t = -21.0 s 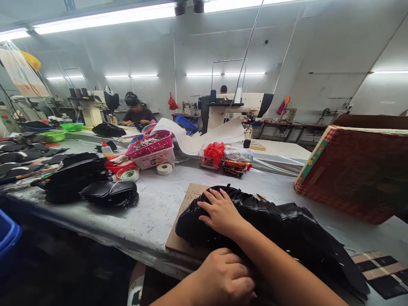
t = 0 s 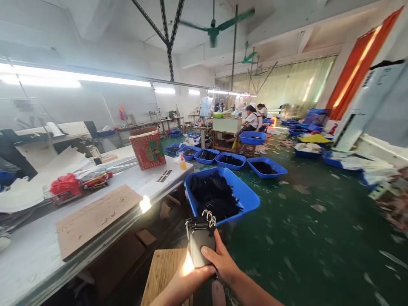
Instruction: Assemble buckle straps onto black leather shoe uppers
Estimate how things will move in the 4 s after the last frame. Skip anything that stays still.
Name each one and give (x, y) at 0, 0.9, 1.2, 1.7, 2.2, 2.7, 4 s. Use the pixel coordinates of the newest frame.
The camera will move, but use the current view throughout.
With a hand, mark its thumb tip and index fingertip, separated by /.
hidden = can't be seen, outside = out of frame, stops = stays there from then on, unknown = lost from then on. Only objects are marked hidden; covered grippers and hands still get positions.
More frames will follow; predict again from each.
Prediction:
small stack of black leather pieces with metal buckles: (201, 241) (176, 176) (172, 174) (150, 186) (130, 210) (116, 220) (100, 236)
left hand: (212, 261)/(206, 239) (169, 173)/(173, 174) (164, 172)/(169, 174) (143, 184)/(148, 181) (123, 208)/(129, 206) (109, 219)/(114, 217) (89, 242)/(91, 237)
right hand: (203, 242)/(201, 221) (179, 173)/(180, 172) (173, 171)/(173, 173) (149, 182)/(151, 182) (129, 207)/(132, 205) (118, 215)/(121, 212) (102, 237)/(96, 233)

